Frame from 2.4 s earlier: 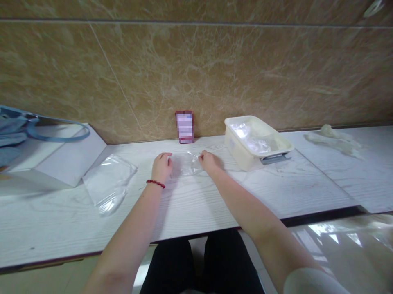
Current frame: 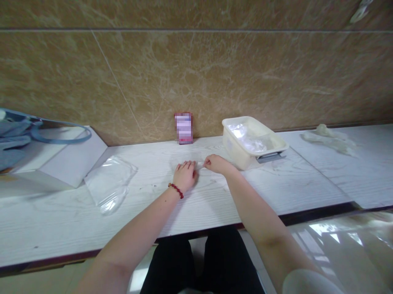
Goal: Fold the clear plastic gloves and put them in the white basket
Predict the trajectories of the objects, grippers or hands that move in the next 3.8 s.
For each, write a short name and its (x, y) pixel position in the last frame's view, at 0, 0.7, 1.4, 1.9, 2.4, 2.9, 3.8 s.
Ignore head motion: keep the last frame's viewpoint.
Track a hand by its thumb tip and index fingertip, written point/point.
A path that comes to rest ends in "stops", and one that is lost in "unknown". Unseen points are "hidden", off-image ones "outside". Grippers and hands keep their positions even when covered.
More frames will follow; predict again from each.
clear plastic glove: (196, 167) (196, 156) (185, 169) (185, 171) (187, 167) (185, 162) (182, 160)
left hand: (196, 172)/(195, 162) (190, 151)/(194, 153) (177, 168)/(183, 161) (172, 163)/(176, 163) (179, 167)/(181, 163) (176, 163)/(177, 157) (175, 163)/(174, 154)
right hand: (205, 165)/(205, 166) (201, 163)/(206, 147) (195, 163)/(196, 164) (198, 162)/(199, 160) (196, 160)/(196, 157) (189, 168)/(192, 168) (193, 163)/(192, 162)

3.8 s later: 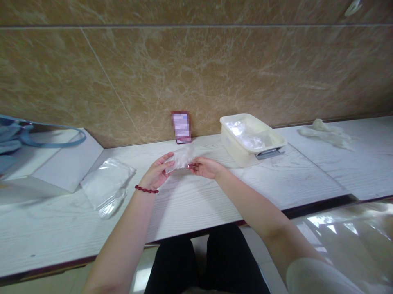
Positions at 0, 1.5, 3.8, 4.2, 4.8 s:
clear plastic glove: (181, 159) (188, 164) (255, 138) (258, 139) (260, 140)
left hand: (174, 163)/(173, 154) (181, 172)/(183, 163) (249, 143)/(242, 139) (251, 147)/(242, 140) (245, 130)/(240, 129)
right hand: (192, 162)/(192, 161) (198, 150)/(195, 158) (264, 133)/(267, 129) (264, 140)/(261, 131) (274, 131)/(272, 127)

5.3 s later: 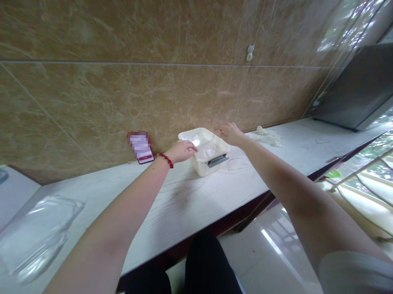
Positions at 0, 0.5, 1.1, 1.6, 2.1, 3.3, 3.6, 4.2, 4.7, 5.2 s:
clear plastic glove: hidden hidden hidden hidden hidden hidden hidden (48, 223) (40, 244) outside
left hand: (193, 151)/(197, 152) (201, 157)/(199, 160) (202, 160)/(203, 155) (174, 172)/(176, 169) (52, 254)/(47, 247) (24, 278)/(30, 273) (13, 276)/(29, 265) (62, 220)/(63, 222) (48, 218)/(47, 222) outside
right hand: (222, 134)/(214, 131) (226, 147)/(218, 152) (228, 148)/(221, 152) (235, 147)/(228, 147) (209, 179)/(203, 182) (153, 195)/(149, 198) (154, 195)/(149, 198) (153, 195)/(149, 197) (133, 199)/(128, 202) (10, 255)/(7, 243)

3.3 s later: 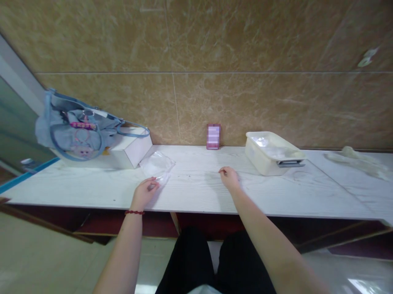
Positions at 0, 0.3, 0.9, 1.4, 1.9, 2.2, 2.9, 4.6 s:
clear plastic glove: hidden hidden (163, 164) (159, 173) (153, 172) (154, 173) (134, 183) (111, 176)
left hand: (159, 185)/(158, 185) (158, 181)/(158, 180) (169, 165)/(167, 167) (165, 161)/(162, 164) (148, 163)/(144, 160) (152, 164)/(147, 161) (122, 180)/(119, 183) (93, 153)/(96, 158)
right hand: (223, 172)/(219, 173) (223, 172)/(219, 173) (222, 172)/(218, 173) (211, 169)/(207, 170) (156, 171)/(155, 165) (151, 161)/(151, 162) (168, 162)/(168, 165) (126, 166)/(124, 157)

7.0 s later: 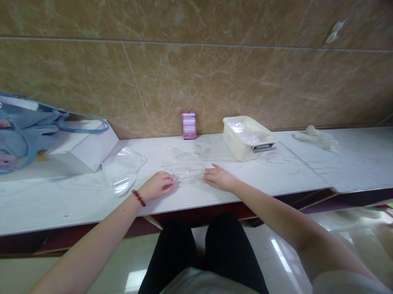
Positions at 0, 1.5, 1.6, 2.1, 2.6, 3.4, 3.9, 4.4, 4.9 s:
left hand: (174, 186)/(173, 188) (166, 160)/(162, 158) (165, 162)/(159, 162) (171, 155)/(170, 158) (175, 161)/(178, 159) (181, 160)/(182, 157) (199, 156)/(202, 151) (199, 146)/(198, 147) (195, 154)/(194, 156)
right hand: (207, 181)/(204, 181) (191, 150)/(190, 148) (188, 157)/(185, 157) (184, 164)/(181, 161) (202, 154)/(196, 151) (205, 152)/(204, 151) (208, 151)/(206, 145) (202, 152)/(200, 144) (205, 154)/(202, 154)

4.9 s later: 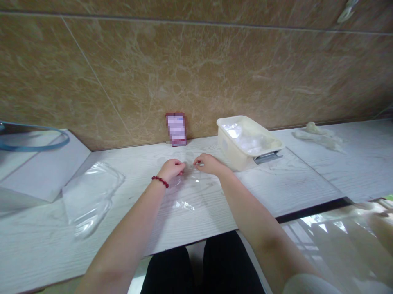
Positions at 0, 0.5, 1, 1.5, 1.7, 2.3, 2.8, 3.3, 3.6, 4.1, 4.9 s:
clear plastic glove: (186, 184) (186, 184) (186, 183) (187, 182) (185, 182) (178, 184) (180, 187) (179, 195) (179, 189) (177, 179) (175, 168)
left hand: (185, 167)/(184, 169) (182, 168)/(183, 163) (178, 167)/(181, 165) (186, 179)/(185, 171) (183, 178)/(181, 170) (163, 220)/(167, 211) (164, 215)/(168, 212) (162, 228)/(165, 215) (161, 204)/(162, 201) (160, 183)/(162, 183) (160, 167)/(160, 164)
right hand: (197, 166)/(194, 165) (196, 170)/(192, 165) (196, 173)/(192, 167) (196, 173)/(192, 167) (197, 174)/(193, 168) (203, 183)/(201, 177) (201, 213)/(198, 193) (202, 205)/(199, 204) (197, 197)/(196, 182) (195, 180)/(196, 179) (189, 161)/(190, 162)

